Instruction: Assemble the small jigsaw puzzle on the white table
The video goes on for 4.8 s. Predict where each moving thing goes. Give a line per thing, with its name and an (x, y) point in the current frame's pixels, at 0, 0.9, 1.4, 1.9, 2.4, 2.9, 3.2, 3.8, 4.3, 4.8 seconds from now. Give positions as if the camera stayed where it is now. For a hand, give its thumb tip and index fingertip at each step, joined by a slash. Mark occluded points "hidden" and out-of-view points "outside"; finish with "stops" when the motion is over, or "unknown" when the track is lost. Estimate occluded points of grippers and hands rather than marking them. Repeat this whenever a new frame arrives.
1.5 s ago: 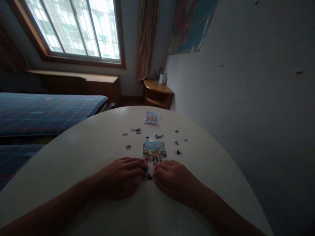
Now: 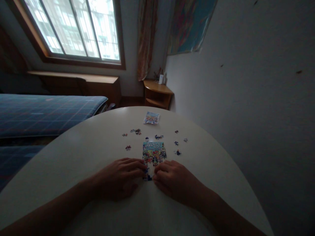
dark green jigsaw piece: (139, 132) (139, 132) (139, 132) (136, 132) (133, 152) (133, 152) (153, 161) (155, 174) stops
right hand: (156, 180)/(157, 180) (156, 180)/(157, 181) (146, 143)/(143, 141) (136, 135)/(136, 131) (135, 151)/(133, 153) (137, 152)/(132, 150) (154, 162)/(152, 159) (156, 175)/(156, 174) (156, 174)/(158, 176) (158, 179)/(157, 178)

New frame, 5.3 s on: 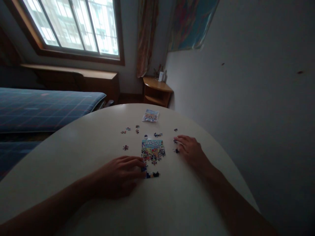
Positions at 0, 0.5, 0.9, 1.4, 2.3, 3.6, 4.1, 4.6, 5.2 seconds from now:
blue and orange jigsaw piece: (178, 151) (178, 151) (178, 151) (180, 159) (167, 174) (160, 173) (159, 174) stops
right hand: (180, 144)/(174, 139) (180, 145)/(174, 140) (178, 146)/(176, 146) (180, 158)/(184, 160) (172, 178)/(169, 173) (161, 175)/(160, 175) (159, 178)/(159, 174) (155, 183)/(157, 182) (178, 153)/(176, 150)

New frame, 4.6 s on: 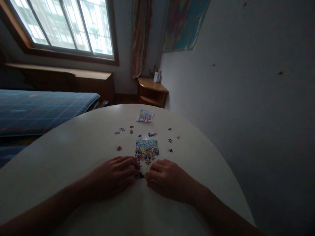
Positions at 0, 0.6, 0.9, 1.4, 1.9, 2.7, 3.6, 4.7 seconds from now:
blue and white jigsaw piece: (170, 150) (169, 149) (169, 149) (169, 149) (168, 150) (168, 153) (143, 167) (143, 169)
right hand: (149, 182)/(151, 181) (172, 152)/(170, 149) (172, 151)/(170, 150) (172, 151)/(170, 150) (171, 151)/(171, 151) (172, 155)/(171, 153) (147, 167)/(144, 167) (148, 175)/(142, 170)

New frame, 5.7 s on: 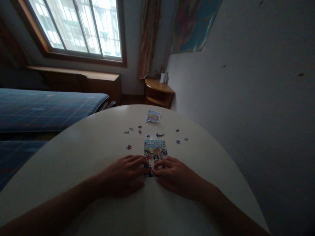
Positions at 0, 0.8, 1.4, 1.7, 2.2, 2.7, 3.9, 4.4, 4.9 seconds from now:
navy and white jigsaw piece: (148, 137) (147, 136) (147, 136) (148, 135) (161, 166) (161, 169) stops
right hand: (159, 181)/(152, 177) (146, 137)/(148, 135) (144, 136)/(146, 133) (149, 136)/(147, 135) (161, 165)/(164, 167) (161, 169)/(162, 169) (162, 172)/(162, 171) stops

